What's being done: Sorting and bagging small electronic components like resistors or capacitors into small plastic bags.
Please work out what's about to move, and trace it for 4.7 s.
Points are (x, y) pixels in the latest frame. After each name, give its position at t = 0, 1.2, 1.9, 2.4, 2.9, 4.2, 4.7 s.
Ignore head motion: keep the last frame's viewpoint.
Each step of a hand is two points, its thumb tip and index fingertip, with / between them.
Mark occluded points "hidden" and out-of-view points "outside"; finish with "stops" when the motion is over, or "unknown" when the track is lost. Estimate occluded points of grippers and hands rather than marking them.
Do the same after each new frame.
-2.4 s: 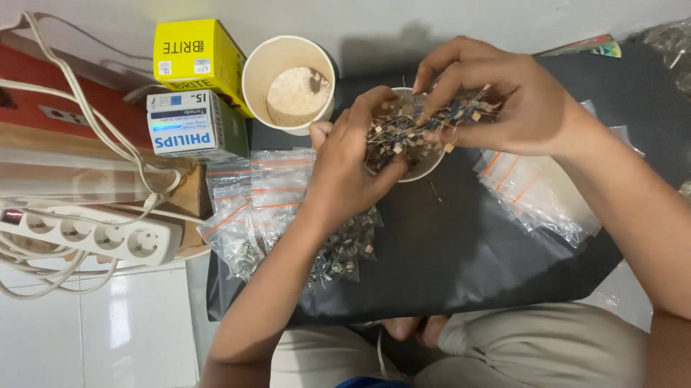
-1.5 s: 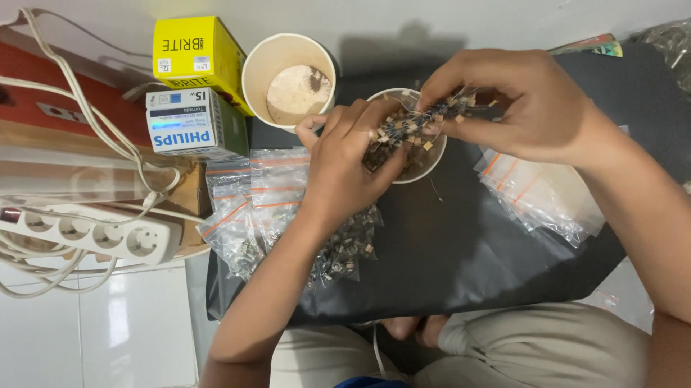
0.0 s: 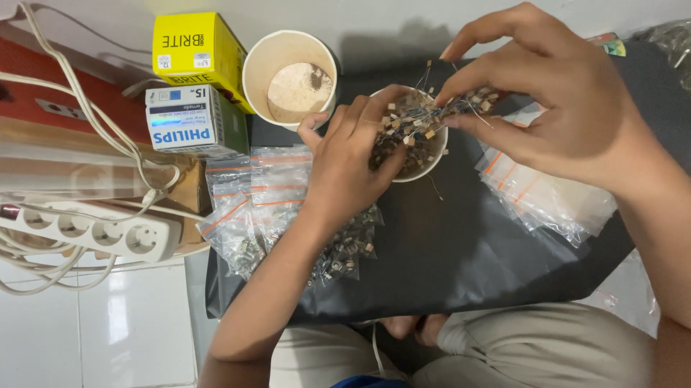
white paper cup filled with resistors: (404, 135) (400, 133) (396, 129) (393, 128) (384, 129) (377, 128) (378, 129)
tangled clump of resistors: (434, 116) (443, 161) (436, 163) (429, 169) (428, 172) (436, 186) (424, 187)
left hand: (400, 148)/(403, 94) (386, 159)/(402, 124) (381, 155)/(399, 113) (373, 157)/(402, 107) (384, 158)/(407, 114) (366, 153)/(395, 99) (387, 149)/(400, 115)
right hand: (448, 113)/(444, 100) (500, 221)/(462, 148) (448, 183)/(443, 154) (474, 209)/(470, 183) (429, 172)/(439, 158) (488, 225)/(463, 148) (420, 176)/(430, 164)

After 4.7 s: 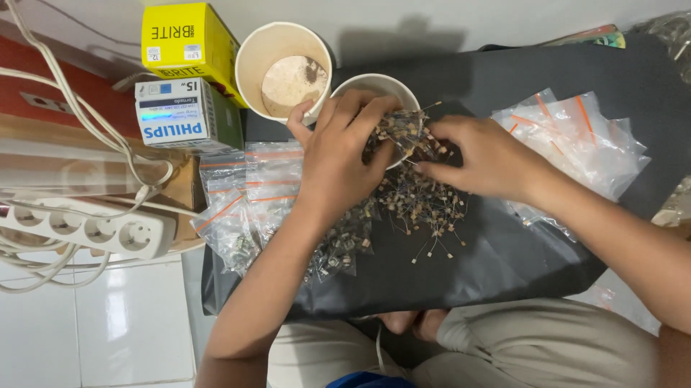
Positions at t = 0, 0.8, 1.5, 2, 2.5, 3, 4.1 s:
white paper cup filled with resistors: (375, 122) (376, 122) (376, 121) (377, 123) (386, 118) (397, 80) (399, 81)
tangled clump of resistors: (421, 181) (427, 188) (430, 198) stops
left hand: (383, 143)/(396, 108) (370, 130)/(389, 102) (363, 128)/(380, 100) (367, 127)/(385, 99) (387, 128)/(392, 92) (404, 125)/(411, 75) (408, 132)/(387, 69)
right hand: (417, 169)/(427, 158) (454, 197)/(442, 163) (469, 172)/(466, 160) (442, 169)/(435, 140) (432, 123)/(433, 118) (451, 73)/(450, 69) (460, 123)/(467, 125)

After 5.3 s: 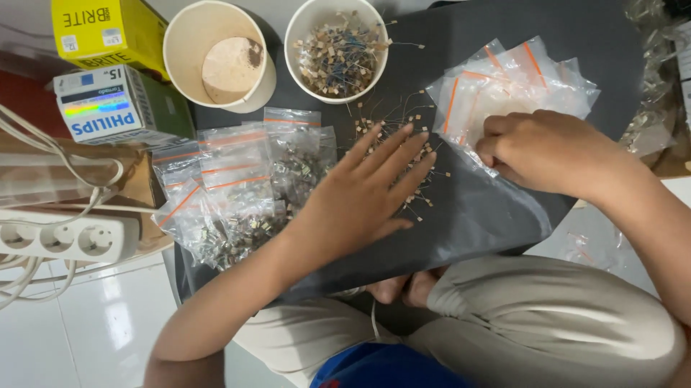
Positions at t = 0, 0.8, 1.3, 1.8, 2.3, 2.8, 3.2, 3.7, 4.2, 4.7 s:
tangled clump of resistors: (395, 162) (400, 132) (396, 132) (390, 125) (384, 125) stops
left hand: (408, 226)/(433, 159) (415, 169)/(444, 125) (367, 175)/(416, 122) (344, 161)/(385, 147) (349, 165)/(388, 145) (348, 165)/(388, 145) (350, 163)/(388, 145) (341, 162)/(386, 144) (340, 162)/(374, 150) (336, 158)/(380, 147)
right hand: (500, 161)/(499, 165) (475, 185)/(476, 182) (413, 208)/(413, 201) (401, 174)/(396, 168) (402, 200)/(406, 197) (430, 220)/(421, 198) (438, 193)/(441, 186) (403, 199)/(410, 199) (372, 191)/(374, 181) (415, 198)/(417, 192)

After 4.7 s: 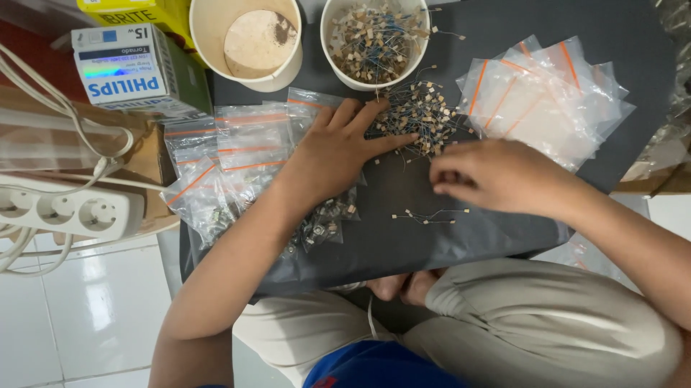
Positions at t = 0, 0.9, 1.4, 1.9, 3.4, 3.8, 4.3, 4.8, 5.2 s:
resistor with paper-tipped leads: hidden (415, 194) (464, 114) (427, 201) (431, 206) hidden hidden hidden hidden
left hand: (360, 146)/(408, 138) (367, 145)/(405, 128) (356, 136)/(409, 125) (357, 136)/(410, 124) (357, 135)/(407, 119) stops
right hand: (440, 194)/(440, 188) (410, 189)/(407, 184) (471, 97)/(474, 97) (427, 200)/(427, 198) (453, 205)/(455, 205) (427, 175)/(435, 170) (451, 194)/(457, 199) (432, 199)/(439, 198) (417, 166)/(407, 159)

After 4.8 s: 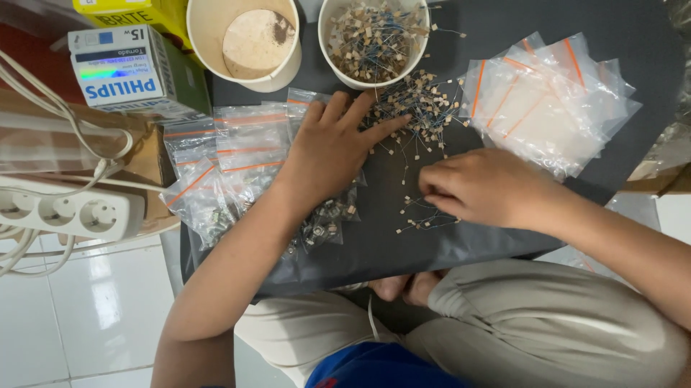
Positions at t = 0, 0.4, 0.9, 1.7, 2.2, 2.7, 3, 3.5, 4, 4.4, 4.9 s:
resistor with paper-tipped leads: hidden hidden hidden (436, 137) (446, 143) (456, 153) (456, 160) hidden hidden hidden hidden
left hand: (355, 134)/(405, 115) (359, 136)/(405, 114) (359, 135)/(405, 113) (361, 135)/(406, 114) (358, 134)/(413, 117) (363, 136)/(408, 115) (364, 140)/(402, 118) (369, 148)/(398, 122) stops
right hand: (432, 200)/(439, 199) (417, 167)/(406, 160) (417, 201)/(421, 200) (449, 148)/(449, 146) (457, 147)/(453, 147) (470, 161)/(476, 171) (463, 161)/(464, 161) (442, 156)/(447, 151) (422, 200)/(420, 197) (417, 137)/(416, 126) (429, 107)/(426, 95)

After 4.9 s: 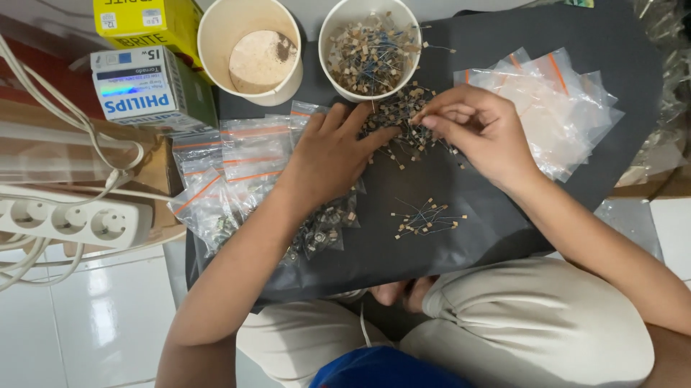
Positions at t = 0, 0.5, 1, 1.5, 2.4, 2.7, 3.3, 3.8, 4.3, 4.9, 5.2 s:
resistor with paper-tipped leads: hidden hidden (430, 142) (454, 137) (434, 180) (428, 189) (422, 204) hidden hidden hidden hidden
left hand: (370, 155)/(391, 132) (368, 155)/(390, 134) (368, 155)/(391, 133) (367, 151)/(393, 126) (366, 153)/(394, 126) (364, 151)/(394, 126) (360, 154)/(390, 131) (352, 152)/(390, 129) (353, 151)/(387, 129) (358, 150)/(391, 125) (360, 149)/(394, 130)
right hand: (423, 117)/(419, 106) (421, 195)/(413, 192) (439, 148)/(443, 141) (473, 140)/(475, 135) (463, 182)/(462, 182) (452, 188)/(452, 192) (420, 185)/(410, 180) (406, 200)/(411, 197) (410, 152)/(410, 130) (429, 152)/(427, 150) (423, 153)/(420, 151)

